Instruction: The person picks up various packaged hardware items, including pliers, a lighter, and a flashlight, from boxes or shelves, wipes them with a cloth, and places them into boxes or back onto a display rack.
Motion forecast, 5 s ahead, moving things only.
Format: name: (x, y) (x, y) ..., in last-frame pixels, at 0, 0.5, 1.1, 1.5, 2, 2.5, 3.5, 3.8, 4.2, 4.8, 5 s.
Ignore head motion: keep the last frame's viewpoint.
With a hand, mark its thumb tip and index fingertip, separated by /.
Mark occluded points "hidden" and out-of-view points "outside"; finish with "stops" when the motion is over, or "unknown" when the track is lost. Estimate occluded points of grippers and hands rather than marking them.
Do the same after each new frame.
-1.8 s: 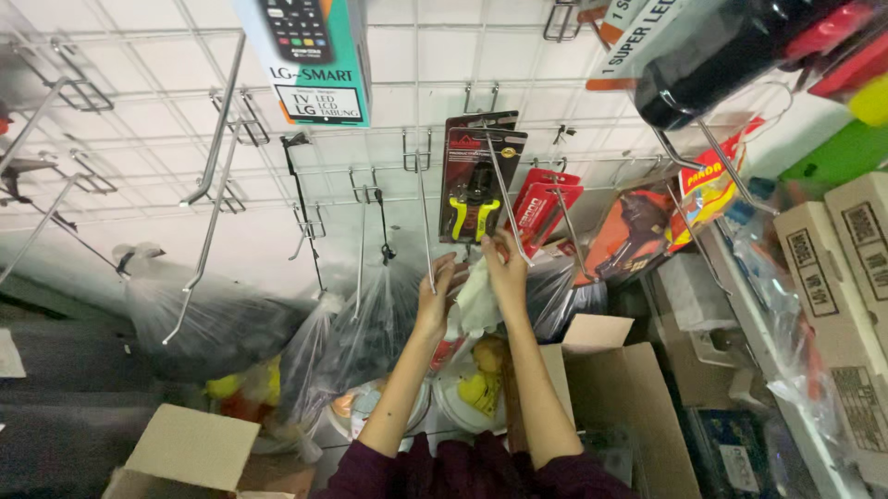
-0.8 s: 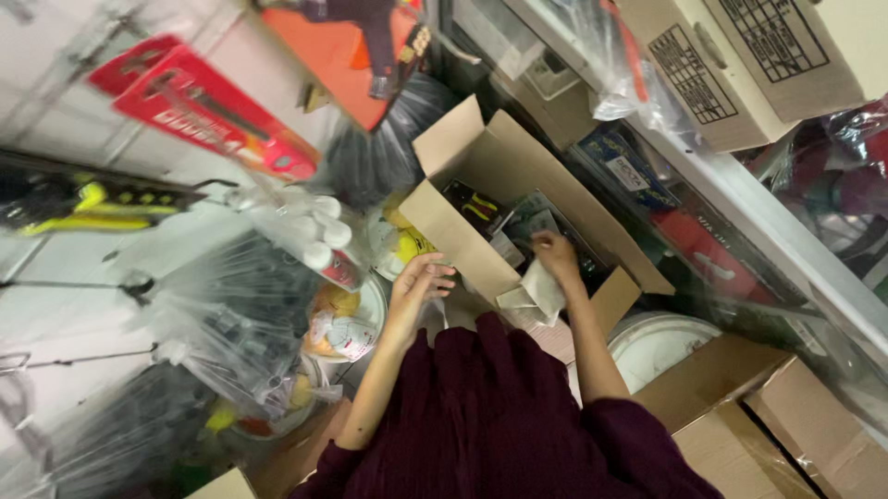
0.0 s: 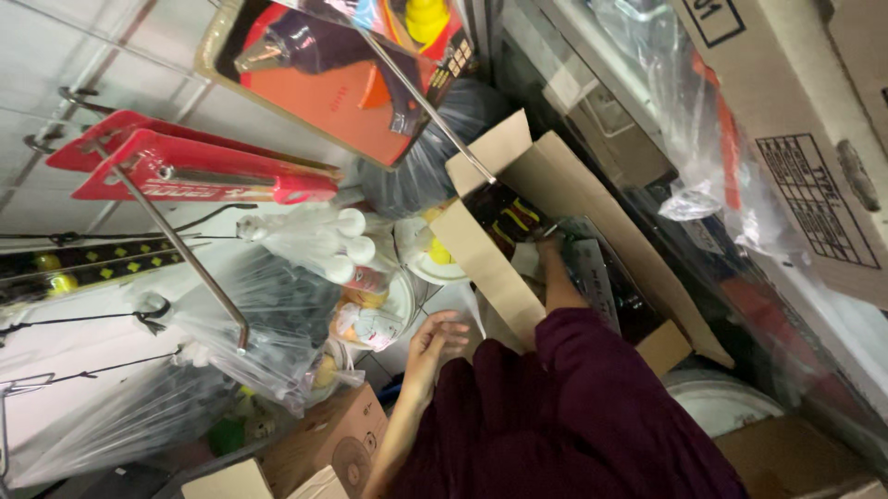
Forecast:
pale green cloth: (526, 261) (536, 256) (592, 310) (575, 397) outside outside outside outside outside outside outside
packaged yellow-handled pliers: (505, 216) (517, 217) (567, 242) (470, 373) (336, 397) (257, 435) outside outside outside outside (305, 485)
left hand: (447, 328)/(456, 315) (453, 326)/(464, 314) (454, 328)/(468, 314) (328, 384)/(405, 317) (212, 485)/(253, 388) outside/(203, 491) outside outside outside outside outside
right hand: (530, 225)/(542, 228) (543, 221)/(553, 221) (595, 266)/(605, 267) outside/(549, 479) outside/(408, 489) outside outside outside outside outside outside

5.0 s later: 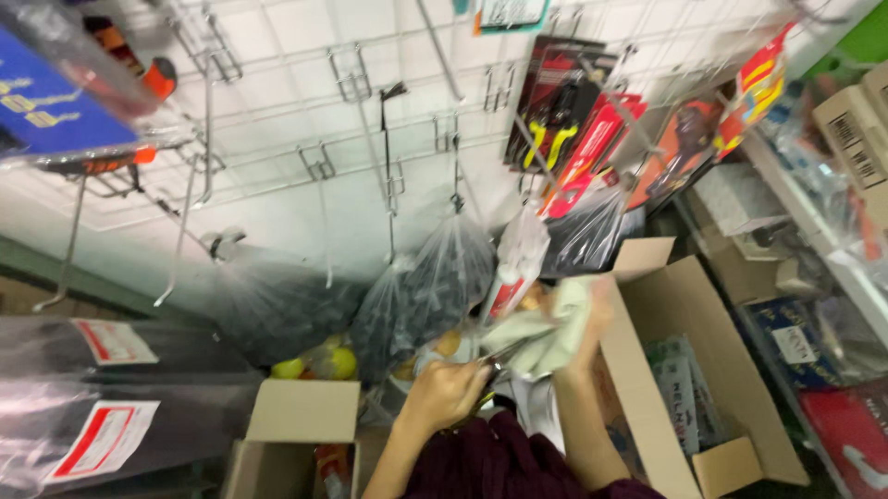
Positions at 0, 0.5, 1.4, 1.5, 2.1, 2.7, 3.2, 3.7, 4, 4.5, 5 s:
pale green cloth: (544, 333) (543, 326) (582, 290) (554, 318) (522, 328) (554, 295) (604, 293) (707, 253) (630, 254) (586, 334) (583, 315)
packaged yellow-handled pliers: (497, 371) (518, 317) (533, 313) (503, 335) (433, 336) (512, 309) (544, 334) (588, 331) (607, 279) (584, 264) (545, 282)
left hand: (488, 372)/(481, 374) (490, 333)/(505, 321) (483, 316)/(483, 310) (472, 338)/(479, 324) (367, 340)/(390, 332) (499, 310)/(496, 291) (542, 348)/(544, 285) (586, 336)/(581, 277) (606, 300)/(572, 244) (587, 278)/(549, 242) (550, 292)/(522, 259)
right hand: (582, 293)/(557, 300) (525, 349)/(551, 318) (600, 310)/(570, 270) (559, 352)/(535, 313) (534, 309)/(525, 294) (559, 290)/(566, 276) (625, 320)/(577, 289) (794, 239)/(775, 204) (647, 282)/(601, 260) (582, 317)/(571, 311) (607, 285)/(585, 289)

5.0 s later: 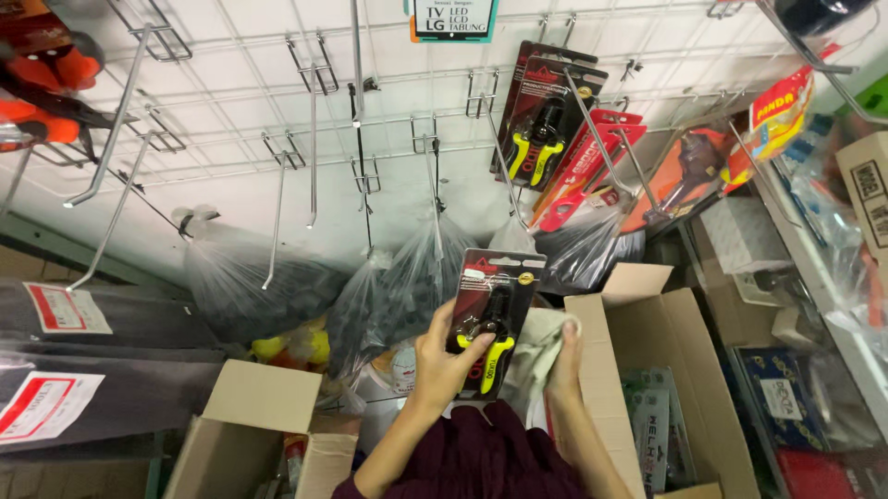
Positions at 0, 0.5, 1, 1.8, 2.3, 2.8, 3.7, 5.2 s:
pale green cloth: (541, 349) (632, 308) (652, 254) (583, 174) (576, 255) (562, 397) hidden (632, 454)
packaged yellow-handled pliers: (488, 324) (578, 304) (601, 261) (556, 147) stops
packaged yellow-handled pliers: hidden hidden hidden hidden hidden hidden (600, 339) (577, 361)
left hand: (492, 335)/(469, 296) (567, 330)/(545, 272) (598, 282)/(568, 229) (543, 171)/(517, 144) (504, 264)/(488, 233) (543, 389)/(558, 358) (578, 380)/(576, 364) (561, 385)/(558, 364)
right hand: (569, 322)/(549, 322) (618, 284)/(675, 236) (637, 222)/(679, 168) (582, 134)/(608, 109) (581, 235)/(590, 220) (577, 355)/(567, 354) (581, 353)/(596, 347) (645, 401)/(630, 399)

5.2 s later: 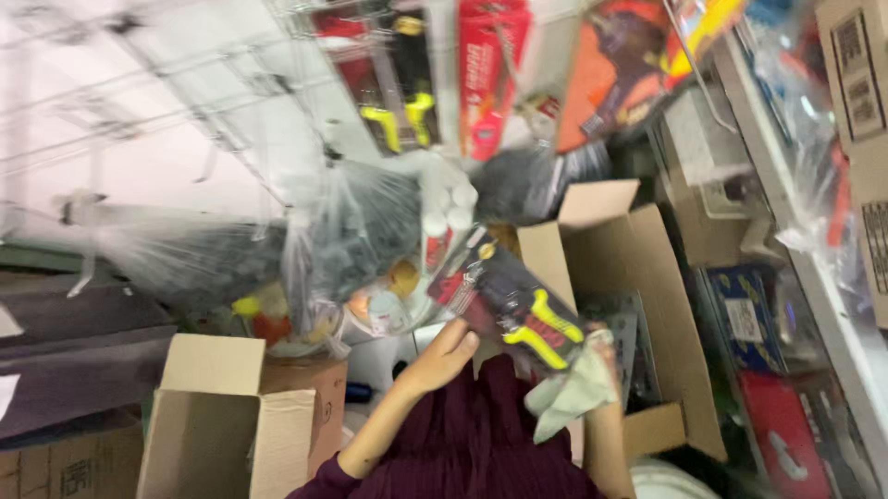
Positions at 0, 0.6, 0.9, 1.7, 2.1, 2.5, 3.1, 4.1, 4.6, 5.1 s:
pale green cloth: (572, 388) (291, 360) (181, 363) (414, 260) (413, 246) (411, 213) (288, 318) (245, 411) (341, 348) (392, 284)
packaged yellow-handled pliers: (508, 302) (240, 350) (217, 393) (333, 321) (376, 302) (403, 314) (185, 397) (101, 417) (135, 406) (222, 402)
left hand: (477, 336)/(480, 311) (212, 391)/(244, 333) (203, 436)/(225, 358) (339, 353)/(328, 306) (402, 308)/(408, 290) (379, 334)/(386, 317) (170, 454)/(202, 396) (52, 474)/(128, 360) (109, 485)/(154, 352) (176, 454)/(220, 342)
right hand: (586, 334)/(574, 331) (295, 383)/(313, 321) (186, 429)/(191, 360) (500, 252)/(443, 232) (384, 321)/(377, 290) (450, 204)/(445, 141) (307, 384)/(301, 351) (256, 486)/(230, 408) (341, 395)/(327, 399) (429, 269)/(419, 231)

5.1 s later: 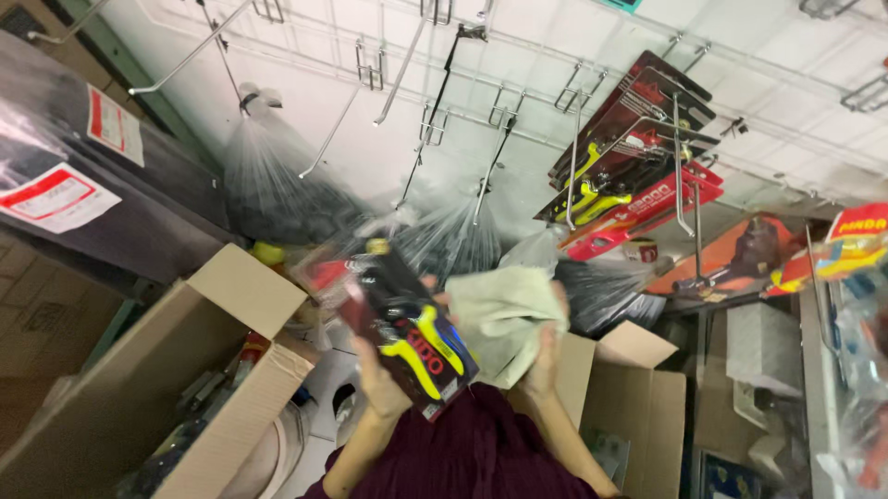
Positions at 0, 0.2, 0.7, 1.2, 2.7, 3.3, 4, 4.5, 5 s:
pale green cloth: (502, 319) (538, 328) (519, 339) (548, 338) (633, 331) (630, 273) (605, 306) (530, 428) (572, 473)
packaged yellow-handled pliers: (395, 322) (474, 324) (468, 368) (444, 348) (621, 289) (625, 232) (633, 233) stops
left hand: (352, 337)/(411, 279) (458, 364)/(477, 310) (469, 403)/(497, 342) (423, 371)/(429, 338) (599, 316)/(584, 287) (611, 250)/(592, 220) (535, 265)/(528, 228) (520, 410)/(535, 397) (577, 474)/(587, 469)
right hand: (549, 326)/(544, 294) (565, 372)/(578, 319) (532, 339)/(522, 311) (606, 328)/(583, 302) (627, 328)/(636, 296) (631, 256)/(640, 253) (621, 296)/(627, 287) (532, 418)/(541, 410) (579, 470)/(593, 473)

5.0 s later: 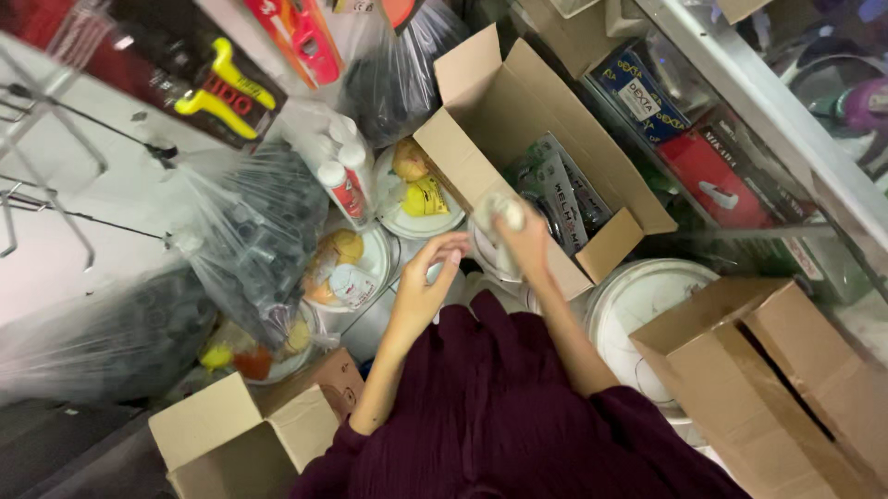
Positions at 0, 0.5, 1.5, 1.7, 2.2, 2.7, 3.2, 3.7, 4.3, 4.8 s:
pale green cloth: (497, 222) (527, 168) (544, 177) (576, 198) (514, 250) (381, 254) (256, 344) (221, 381) (308, 353) (556, 64)
blue gas lighter in red package: hidden (487, 147) (490, 137) (524, 128) (447, 171) (217, 342) (229, 425) (238, 450) (311, 399) (354, 284)
left hand: (459, 259)/(464, 242) (480, 181)/(484, 171) (482, 174)/(484, 164) (484, 174)/(485, 162) (436, 200)/(445, 174) (225, 374)/(263, 292) (236, 464)/(228, 357) (290, 490)/(228, 421) (342, 404)/(324, 352) (362, 289)/(366, 273)
right hand: (496, 216)/(510, 199) (516, 156)/(522, 147) (506, 129)/(491, 151) (566, 127)/(538, 145) (498, 204)/(477, 212) (360, 208)/(340, 201) (266, 415)/(260, 321) (267, 446)/(263, 373) (290, 324)/(322, 324) (695, 6)/outside

